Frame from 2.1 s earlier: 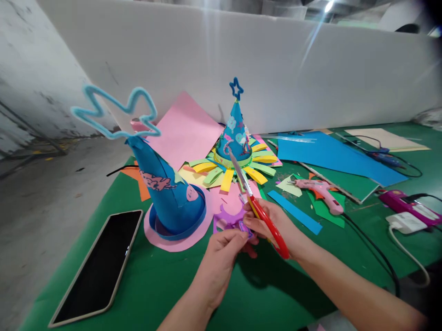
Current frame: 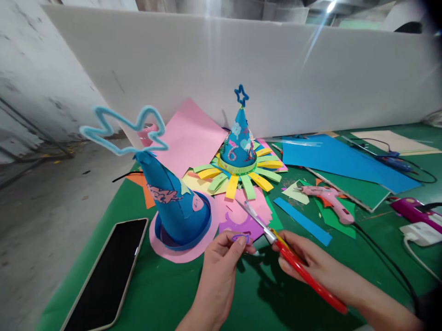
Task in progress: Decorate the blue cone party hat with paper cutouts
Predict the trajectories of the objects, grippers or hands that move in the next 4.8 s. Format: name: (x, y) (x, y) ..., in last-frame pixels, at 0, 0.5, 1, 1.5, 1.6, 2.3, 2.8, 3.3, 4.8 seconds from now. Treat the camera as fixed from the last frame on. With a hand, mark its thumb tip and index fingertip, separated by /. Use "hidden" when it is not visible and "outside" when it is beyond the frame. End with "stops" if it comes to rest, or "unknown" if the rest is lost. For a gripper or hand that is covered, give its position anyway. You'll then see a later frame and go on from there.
red and yellow scissors: (282, 247) (286, 230) (283, 212) (276, 218) (288, 213) (285, 231) (271, 227) (284, 242) (308, 256)
small purple paper cutout: (240, 238) (251, 245) (255, 248) (256, 249) (256, 247) (260, 249) (249, 244) (239, 238) (233, 235)
left hand: (246, 236)/(246, 243) (260, 248)/(257, 251) (261, 251)/(259, 259) (257, 248)/(253, 256) (256, 247)/(253, 256) (260, 247)/(257, 258) (262, 249)/(260, 255) (248, 239)/(247, 241) (239, 233)/(246, 241)
right hand: (277, 264)/(283, 259) (274, 252)/(278, 245) (263, 232)/(272, 222) (258, 235)/(269, 225) (267, 230)/(279, 221) (272, 246)/(278, 239) (251, 244)/(263, 233) (273, 259)/(281, 251) (300, 272)/(298, 254)

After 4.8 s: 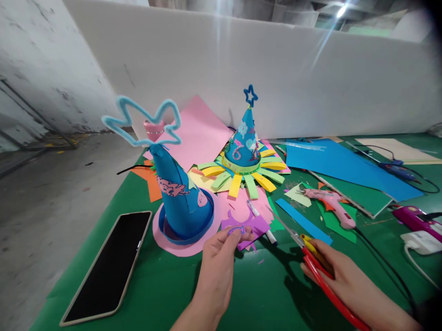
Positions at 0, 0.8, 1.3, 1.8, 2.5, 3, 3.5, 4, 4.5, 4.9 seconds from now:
red and yellow scissors: (309, 256) (295, 241) (288, 232) (281, 231) (291, 268) (292, 270) stops
small purple paper cutout: (237, 231) (249, 235) (267, 244) (265, 247) (238, 227) stops
left hand: (243, 229)/(249, 237) (253, 235)/(262, 252) (264, 247)/(271, 272) (267, 248)/(264, 259) (241, 228)/(241, 235) (242, 227)/(242, 235) stops
right hand: (300, 270)/(299, 254) (282, 259)/(285, 248) (269, 246)/(279, 238) (268, 255)/(279, 241) (287, 282)/(281, 266) (288, 286)/(285, 277) (289, 292)/(289, 282) stops

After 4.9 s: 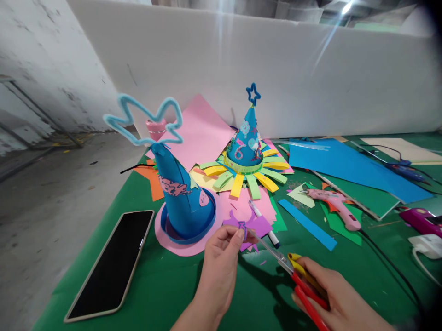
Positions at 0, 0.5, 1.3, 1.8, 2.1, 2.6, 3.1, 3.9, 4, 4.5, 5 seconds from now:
red and yellow scissors: (296, 276) (299, 279) (328, 297) (330, 298) (330, 297) (330, 298) (330, 298) (319, 265) (310, 249) (292, 239) (290, 246)
small purple paper cutout: (242, 230) (244, 231) (256, 243) (257, 245) (258, 245) (257, 245) (258, 246) (258, 246) (263, 248) (266, 252) (265, 258)
left hand: (246, 229)/(247, 237) (246, 230)/(247, 240) (258, 242)/(257, 253) (260, 245)/(255, 255) (259, 244)/(255, 255) (260, 245)/(254, 255) (262, 246)/(255, 257) (261, 242)/(258, 256) (265, 246)/(264, 261) (268, 248)/(266, 264) (266, 248)/(262, 258)
right hand: (292, 291)/(290, 286) (298, 299)/(299, 298) (330, 312)/(319, 306) (334, 324)/(326, 314) (333, 324)/(327, 315) (332, 319)/(327, 316) (333, 312)/(326, 314) (312, 285)/(310, 280) (295, 266)/(299, 265) (268, 250)/(279, 244) (265, 259)/(277, 244)

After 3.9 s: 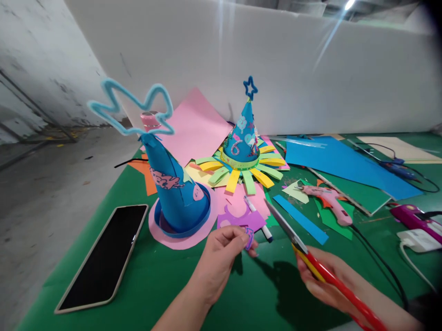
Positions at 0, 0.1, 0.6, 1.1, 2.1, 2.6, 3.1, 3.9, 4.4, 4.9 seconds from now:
red and yellow scissors: (309, 257) (300, 242) (282, 233) (280, 240) (305, 239) (294, 232) (306, 222) (307, 231) stops
small purple paper cutout: (249, 239) (254, 242) (257, 245) (255, 251) (252, 242) (247, 234) (241, 229) (245, 229) (251, 214) (246, 213)
left hand: (252, 235)/(249, 249) (256, 239)/(255, 254) (259, 242)/(257, 256) (257, 242)/(253, 251) (250, 233)/(250, 246) (250, 231)/(248, 236) (240, 225)/(239, 231) (242, 227)/(245, 237) (217, 239)/(213, 254) (166, 216)/(143, 195)
right hand: (300, 276)/(300, 272) (285, 258)/(289, 258) (258, 243)/(270, 237) (255, 252)/(268, 238) (290, 249)/(294, 240) (303, 247)/(298, 230) (307, 234)/(309, 223) (256, 231)/(252, 217) (255, 214)/(254, 217) (250, 219)/(247, 209)

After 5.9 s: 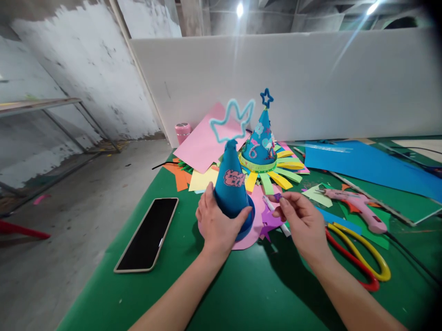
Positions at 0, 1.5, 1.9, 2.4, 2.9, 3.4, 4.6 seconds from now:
small purple paper cutout: (276, 198) (237, 216) (235, 214) (233, 213) (233, 213) (229, 218) (229, 224)
pink hot glue gun: (357, 203) (357, 203) (354, 201) (363, 203) (383, 177) (300, 226) (287, 217)
left hand: (245, 207)/(211, 182) (230, 222)/(232, 227) (228, 221)/(231, 225) (226, 221)/(228, 223) (225, 221)/(229, 224) (218, 219)/(223, 223) (222, 226)/(224, 234)
right hand: (281, 201)/(279, 199) (356, 201)/(360, 196) (358, 218)/(367, 217) (372, 215)/(377, 221) (381, 199)/(371, 198) (297, 253)/(293, 249) (288, 243)/(283, 237)

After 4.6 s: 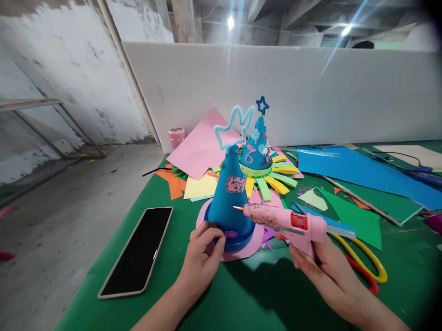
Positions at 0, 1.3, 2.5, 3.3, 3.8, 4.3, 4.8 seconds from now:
small purple paper cutout: (230, 234) (231, 234) (231, 234) (231, 234) (230, 231) (243, 228) (240, 225)
pink hot glue gun: (290, 224) (291, 223) (296, 222) (305, 206) (366, 195) (360, 215) (360, 215)
left hand: (222, 236)/(225, 245) (222, 237)/(226, 245) (222, 237)/(225, 244) (223, 237)/(226, 245) (221, 238)/(224, 243) (236, 234)/(236, 244) (234, 234)/(234, 240)
right hand: (294, 251)/(287, 245) (294, 252)/(283, 239) (298, 250)/(289, 238) (307, 233)/(306, 241) (367, 206)/(365, 207) (345, 214)/(345, 208) (255, 224)/(255, 233)

